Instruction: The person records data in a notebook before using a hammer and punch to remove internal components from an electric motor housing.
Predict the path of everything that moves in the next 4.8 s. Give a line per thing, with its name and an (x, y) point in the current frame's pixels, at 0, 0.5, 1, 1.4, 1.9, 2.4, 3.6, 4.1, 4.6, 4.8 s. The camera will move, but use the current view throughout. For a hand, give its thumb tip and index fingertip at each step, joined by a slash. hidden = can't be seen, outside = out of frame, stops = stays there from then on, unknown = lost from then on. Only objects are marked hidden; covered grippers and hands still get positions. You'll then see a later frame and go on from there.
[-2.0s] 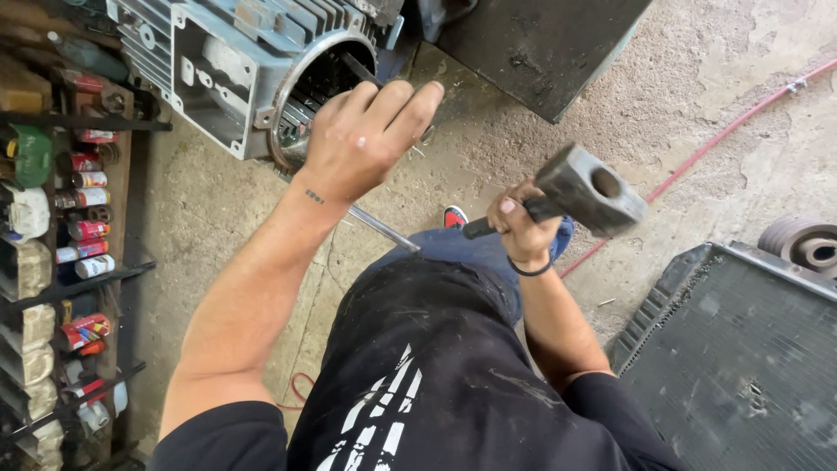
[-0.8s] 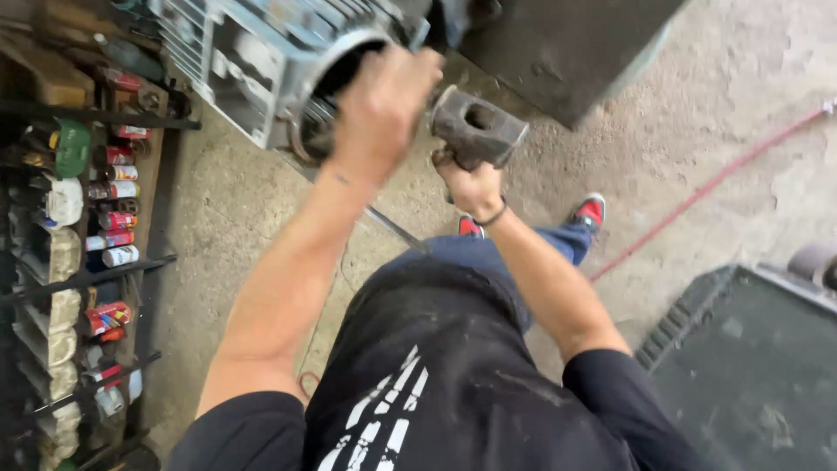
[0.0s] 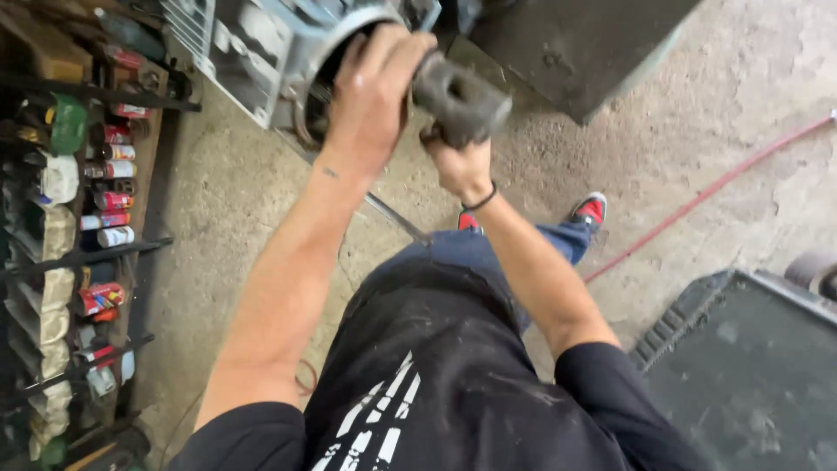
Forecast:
short steel sledge hammer: (458, 111) (558, 201) (587, 189) (495, 131) (537, 168) (625, 268) (569, 189) (476, 136) (461, 117) (576, 239)
left hand: (400, 64)/(429, 40) (445, 99)/(461, 81) (442, 89)/(462, 74) (424, 76)/(449, 69) (439, 60)/(443, 61) (434, 54)/(438, 53) (437, 88)/(449, 84) (442, 82)/(446, 84) (403, 57)/(415, 50) (400, 49)/(421, 27)
right hand: (433, 136)/(431, 123) (493, 196)/(504, 209) (519, 185)/(530, 200) (456, 155)/(469, 166) (483, 161)/(501, 176) (533, 207)/(536, 215) (504, 189)/(515, 206) (478, 152)/(493, 159) (435, 150)/(456, 166) (491, 188)/(500, 199)

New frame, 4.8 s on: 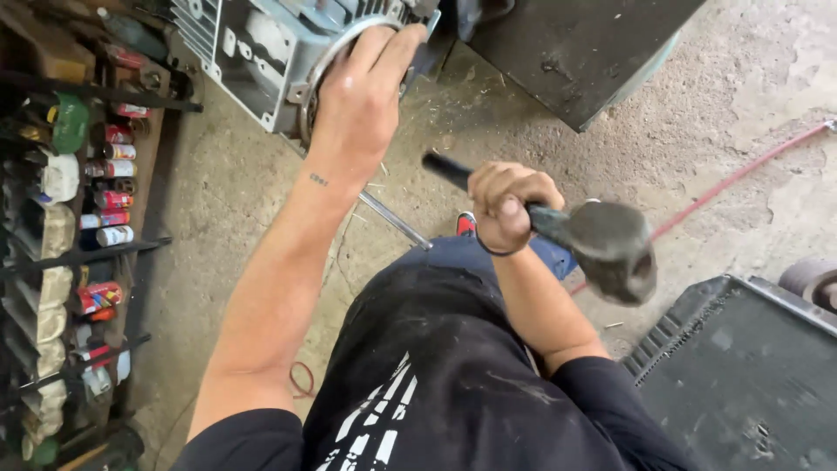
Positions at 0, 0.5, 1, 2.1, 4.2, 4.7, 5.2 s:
short steel sledge hammer: (573, 233) (567, 190) (587, 173) (515, 191) (503, 251) (505, 178) (509, 208)
long steel chisel punch: hidden (412, 106) (379, 80) hidden hidden (395, 60) (380, 49)
left hand: (401, 42)/(422, 21) (457, 125)/(473, 124) (445, 103)/(425, 112) (413, 70)/(413, 76) unknown
right hand: (489, 182)/(499, 193) (499, 182)/(513, 196) (519, 177)/(531, 193) (498, 151)/(494, 153) (494, 282)/(475, 258) (520, 199)/(487, 187) (515, 232)/(486, 210)

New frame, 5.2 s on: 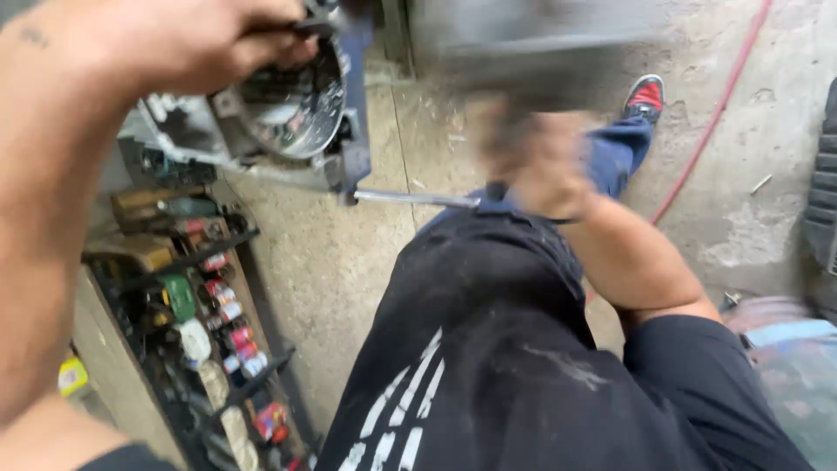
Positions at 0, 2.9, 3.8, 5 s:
short steel sledge hammer: (521, 85) (545, 78) (713, 95) (428, 112)
long steel chisel punch: (290, 26) hidden (303, 44) (286, 61)
right hand: (545, 105)/(497, 109) (551, 99)/(506, 130) (693, 124)/(601, 124) (438, 122)/(452, 167)

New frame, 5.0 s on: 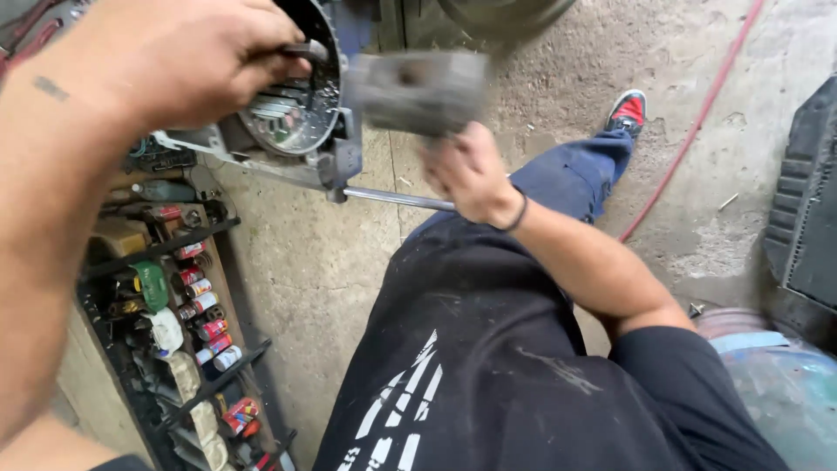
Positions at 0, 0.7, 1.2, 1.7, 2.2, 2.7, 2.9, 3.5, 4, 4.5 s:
short steel sledge hammer: (425, 111) (567, 112) (553, 123) (543, 114) (541, 116) (703, 131) (716, 141) (663, 156) (691, 177) (600, 174)
long steel chisel punch: (285, 50) (349, 82) (364, 91) (366, 103) (370, 105) (370, 106) (370, 101) (374, 96) (374, 89) (364, 110)
left hand: (301, 64)/(284, 66) (353, 102)/(333, 110) (370, 113)/(351, 108) (383, 127)/(351, 110) (387, 130)/(351, 113) (388, 130)/(351, 107) (388, 128)/(351, 105) (385, 124)/(355, 112) (380, 127)/(358, 107) (364, 117)/(342, 98)
right hand: (435, 122)/(445, 167) (570, 137)/(528, 164) (553, 147)/(517, 171) (540, 142)/(509, 165) (540, 148)/(510, 167) (691, 166)/(611, 169) (710, 178)/(619, 170) (633, 185)/(559, 183) (633, 187)/(580, 177) (552, 191)/(503, 191)

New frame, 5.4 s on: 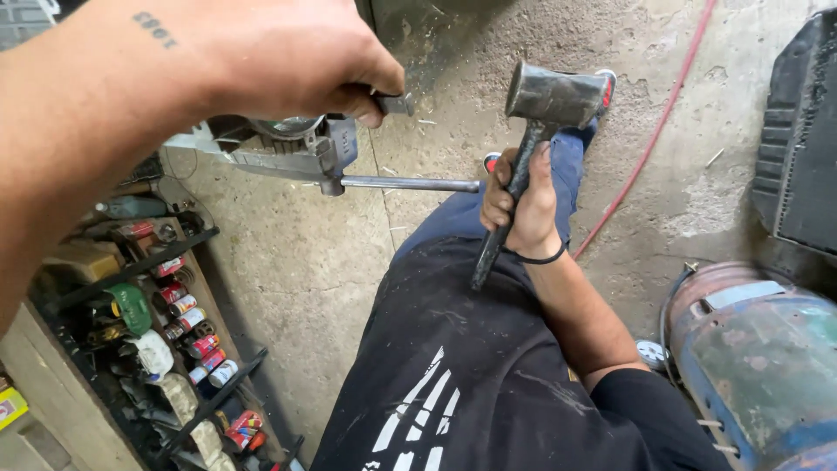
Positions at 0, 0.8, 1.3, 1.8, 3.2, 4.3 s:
short steel sledge hammer: (541, 128) (447, 132) (446, 124) (461, 140) outside (410, 134)
long steel chisel punch: (366, 96) (346, 95) (331, 86) (337, 95) (309, 107) (291, 118)
left hand: (365, 117)/(357, 97) (353, 122)/(341, 105) (332, 109)/(315, 93) (328, 108)/(313, 86) (352, 98)/(346, 93) (316, 90)/(301, 73)
right hand: (549, 148)/(505, 181) (468, 174)/(441, 192) (467, 152)/(433, 182) (468, 160)/(436, 189) (675, 9)/(651, 66) (433, 160)/(442, 174)

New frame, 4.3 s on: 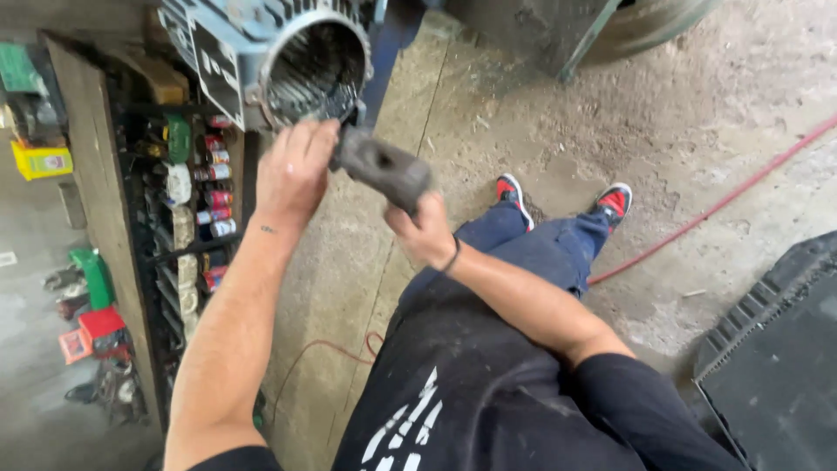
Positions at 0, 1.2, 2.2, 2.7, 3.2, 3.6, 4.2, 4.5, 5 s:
short steel sledge hammer: (390, 178) (460, 168) (424, 217) (407, 203) (426, 211) (438, 202) (435, 207) (382, 190) (390, 194)
long steel chisel punch: (311, 141) (331, 161) (312, 127) (310, 132) (312, 153) (310, 150) (312, 144) (310, 138) (308, 130)
left hand: (335, 133)/(333, 115) (364, 161)/(356, 149) (341, 116)/(336, 97) (321, 112)/(321, 100) (329, 150)/(341, 143) (319, 134)/(332, 132) (332, 138)/(330, 123) (328, 136)/(333, 127) (312, 119)/(328, 111)
right hand: (394, 203)/(397, 213) (456, 194)/(452, 216) (432, 214)/(425, 186) (411, 180)/(413, 178) (433, 214)/(439, 211) (445, 210)/(456, 213) (440, 230)/(447, 211) (406, 215)/(407, 187) (416, 213)/(416, 185)

